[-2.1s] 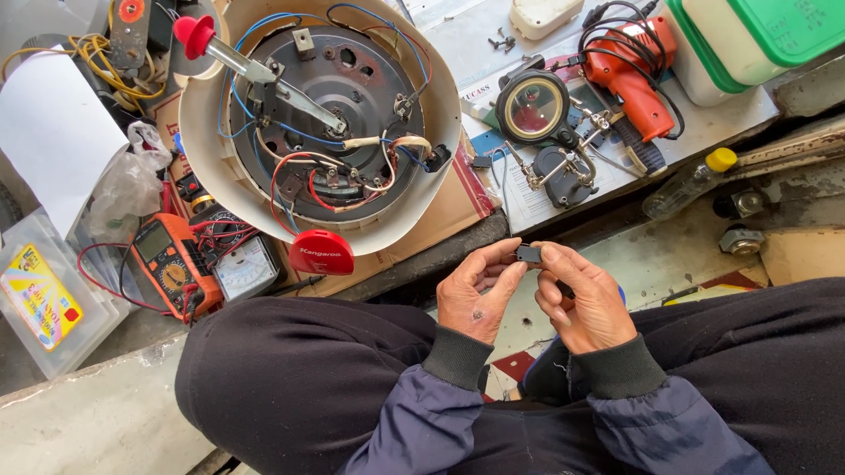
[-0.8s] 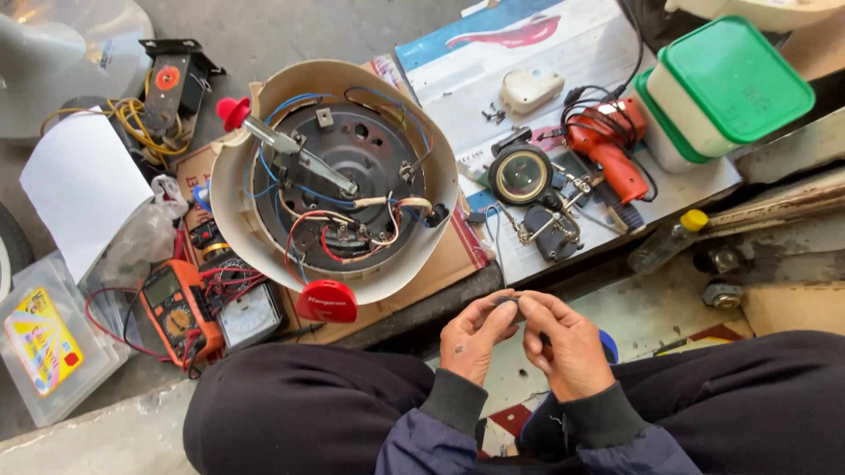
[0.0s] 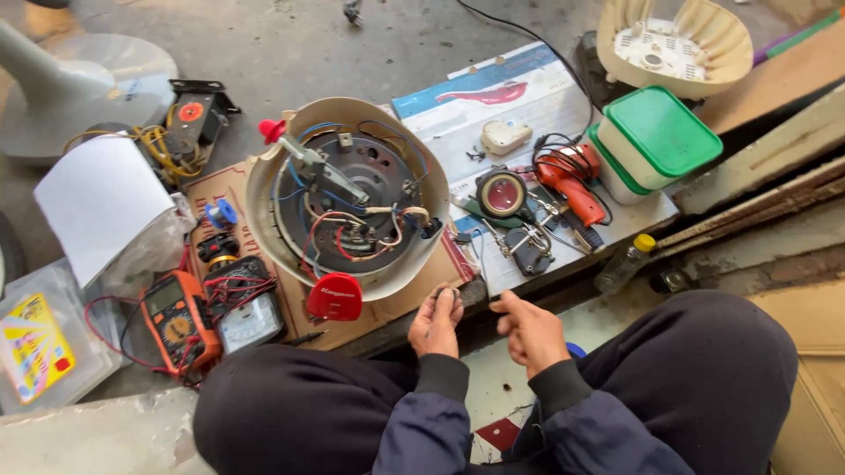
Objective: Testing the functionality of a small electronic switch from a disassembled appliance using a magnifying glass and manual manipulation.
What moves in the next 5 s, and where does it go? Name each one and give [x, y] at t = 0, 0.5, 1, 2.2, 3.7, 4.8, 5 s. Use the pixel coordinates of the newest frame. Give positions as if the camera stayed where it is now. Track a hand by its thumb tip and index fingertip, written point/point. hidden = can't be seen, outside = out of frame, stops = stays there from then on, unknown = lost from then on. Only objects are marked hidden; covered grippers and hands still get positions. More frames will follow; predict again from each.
small black micro switch: [449, 296] [443, 301] [472, 279] [487, 269] [488, 274] [497, 293] [497, 295]
small black micro switch: [495, 300] [467, 269] [439, 257] stops
small black micro switch with metal terminals: hidden hidden hidden [563, 225] [574, 223] [530, 268] [525, 274]
left hand: [448, 293]/[448, 287] [441, 302]/[435, 299] [464, 287]/[460, 286] [475, 273]/[469, 271] [474, 276]/[472, 270] [488, 290]/[488, 283] [489, 287]/[489, 282]
right hand: [504, 294]/[492, 310] [478, 256]/[468, 252] [510, 272]/[507, 264] [553, 224]/[562, 222] [574, 230]/[576, 227] [537, 272]/[541, 263] [532, 276]/[534, 270]

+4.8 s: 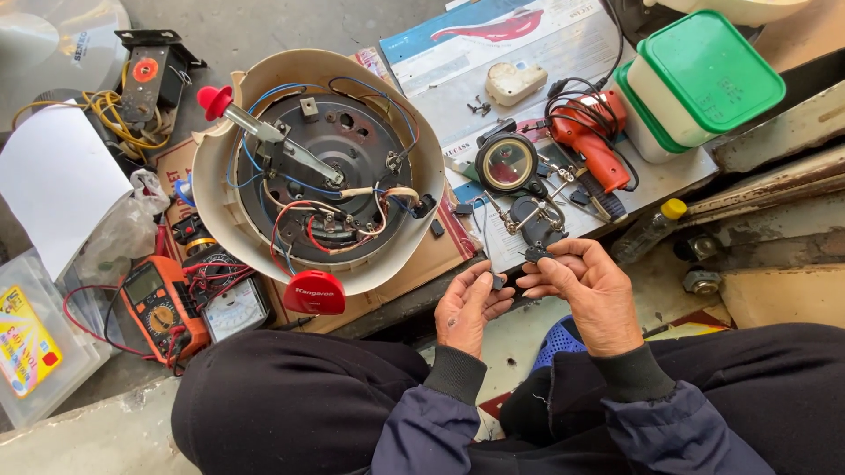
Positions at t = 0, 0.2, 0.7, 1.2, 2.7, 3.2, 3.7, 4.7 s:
small black micro switch: [498, 281] [497, 284] hidden hidden [501, 297] [462, 232] [454, 211] hidden
small black micro switch with metal terminals: [536, 255] [530, 260] [522, 268] [521, 268] [520, 268] [531, 256] [501, 250] hidden
left hand: [488, 276]/[488, 265] [489, 273]/[490, 265] [506, 274]/[504, 266] [505, 273]/[503, 271] [496, 270]/[492, 266] [463, 236]/[448, 225] [495, 251]/[492, 244] [495, 172]/[491, 167]
right hand: [544, 260]/[550, 247] [538, 264]/[542, 254] [535, 271]/[534, 260] [534, 272]/[533, 259] [539, 267]/[531, 255] [543, 258]/[541, 247] [516, 248]/[512, 238] [542, 196]/[550, 163]

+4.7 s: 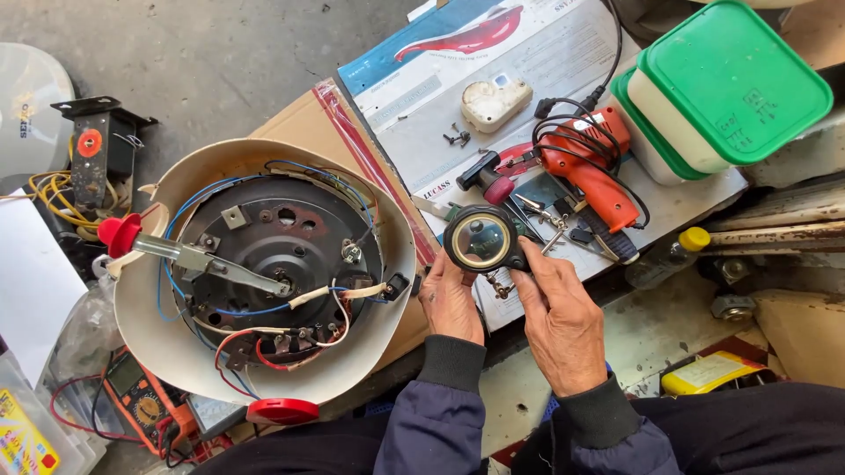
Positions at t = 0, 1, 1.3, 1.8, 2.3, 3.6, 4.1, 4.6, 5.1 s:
left hand: [463, 245]/[461, 230] [463, 251]/[459, 239] [464, 249]/[460, 239] [465, 249]/[459, 238] [464, 251]/[459, 241] [461, 251]/[457, 240] [460, 252]/[452, 243] [461, 251]/[453, 242] [434, 300]/[432, 286]
right hand: [517, 280]/[524, 240] [512, 281]/[519, 241] [511, 280]/[519, 242] [511, 280]/[518, 242] [513, 281]/[520, 241] [511, 279]/[520, 241] [513, 278]/[520, 241] [512, 279]/[520, 240] [528, 285]/[543, 250]

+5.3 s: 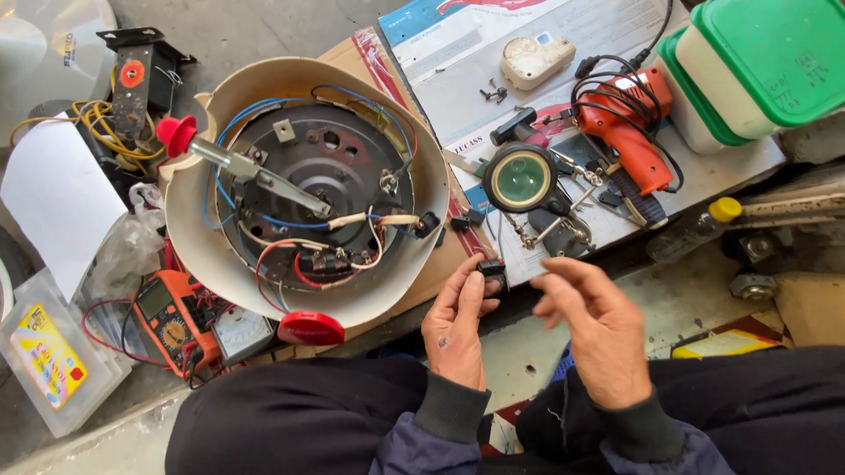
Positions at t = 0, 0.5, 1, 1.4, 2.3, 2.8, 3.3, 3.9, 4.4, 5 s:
small black micro switch with metal terminals: [490, 268] [510, 329] [509, 331] [509, 328] [510, 327] [510, 323] [510, 326] [509, 324] [510, 324] [503, 321]
left hand: [476, 280]/[477, 257] [492, 336]/[501, 310] [491, 327]/[497, 309] [477, 324]/[495, 309] [502, 333]/[500, 312] [508, 330]/[496, 314] [507, 330]/[497, 317] [505, 330]/[497, 318] [504, 331]/[498, 315] [498, 326]/[499, 318]
right hand: [548, 281]/[544, 260] [526, 351]/[528, 324] [520, 352]/[525, 317] [519, 346]/[523, 316] [518, 338]/[518, 322] [518, 337]/[516, 330] [519, 337]/[518, 332] [518, 338]/[516, 330] [520, 337]/[516, 332] [508, 346]/[515, 314]

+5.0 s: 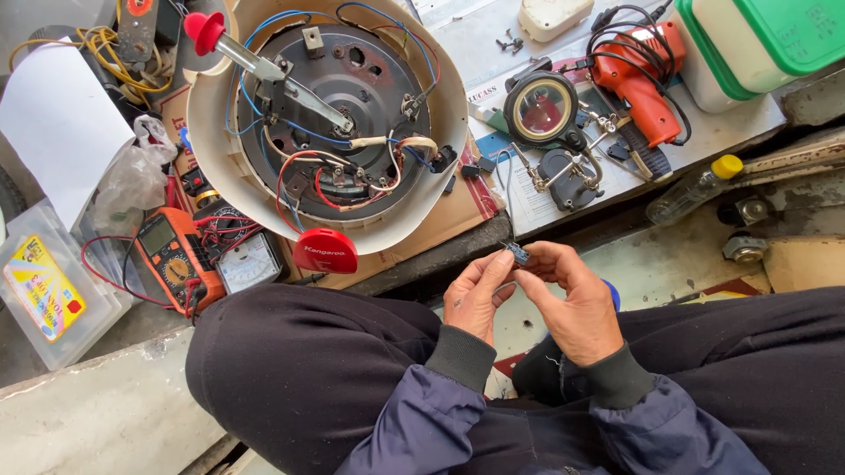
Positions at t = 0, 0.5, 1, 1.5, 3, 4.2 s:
left hand: [511, 257]/[510, 254] [509, 253]/[511, 245] [506, 253]/[508, 246] [501, 252]/[505, 246] [500, 252]/[502, 245] [520, 129]/[500, 119]
right hand: [521, 273]/[529, 244] [522, 265]/[526, 243] [522, 265]/[526, 242] [521, 266]/[525, 240] [517, 269]/[523, 246] outside

